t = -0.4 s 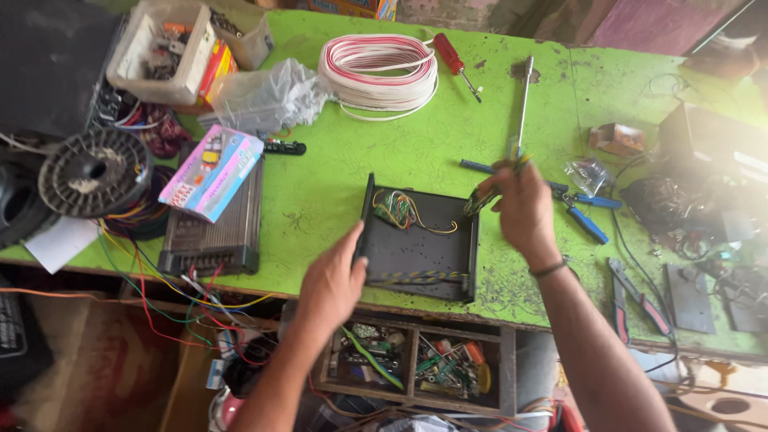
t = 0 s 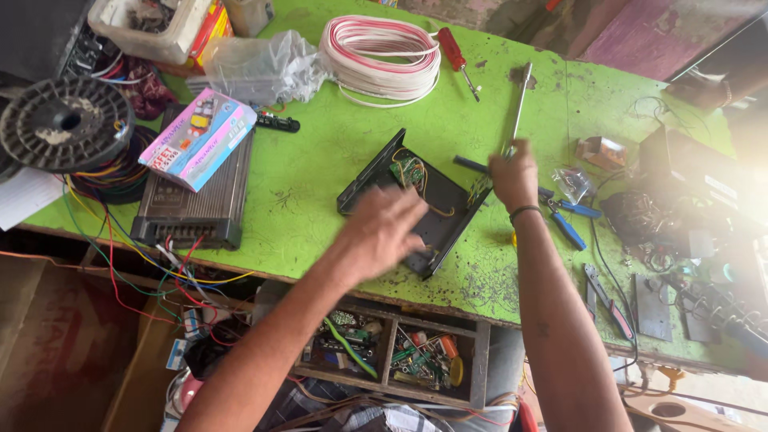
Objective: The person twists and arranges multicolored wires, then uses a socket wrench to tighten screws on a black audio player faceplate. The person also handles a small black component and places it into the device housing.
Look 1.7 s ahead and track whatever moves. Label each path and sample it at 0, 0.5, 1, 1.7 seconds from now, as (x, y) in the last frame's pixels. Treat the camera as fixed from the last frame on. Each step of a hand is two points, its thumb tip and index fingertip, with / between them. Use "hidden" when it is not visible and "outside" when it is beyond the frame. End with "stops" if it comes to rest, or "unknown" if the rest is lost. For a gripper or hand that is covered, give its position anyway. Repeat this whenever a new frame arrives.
black metal device housing: (416, 206) (403, 204) (404, 202) (397, 201)
twisted multicolored wire bundle: (401, 257) (405, 242) (393, 203) (382, 253)
multicolored faceplate wires: (492, 170) (473, 174) stops
left hand: (411, 241)/(410, 206) (393, 241)/(379, 237) (361, 188)/(347, 167) (369, 248)/(364, 249)
right hand: (489, 149)/(502, 139) (457, 207)/(477, 180) (400, 239)/(411, 251) (397, 185)/(408, 150)

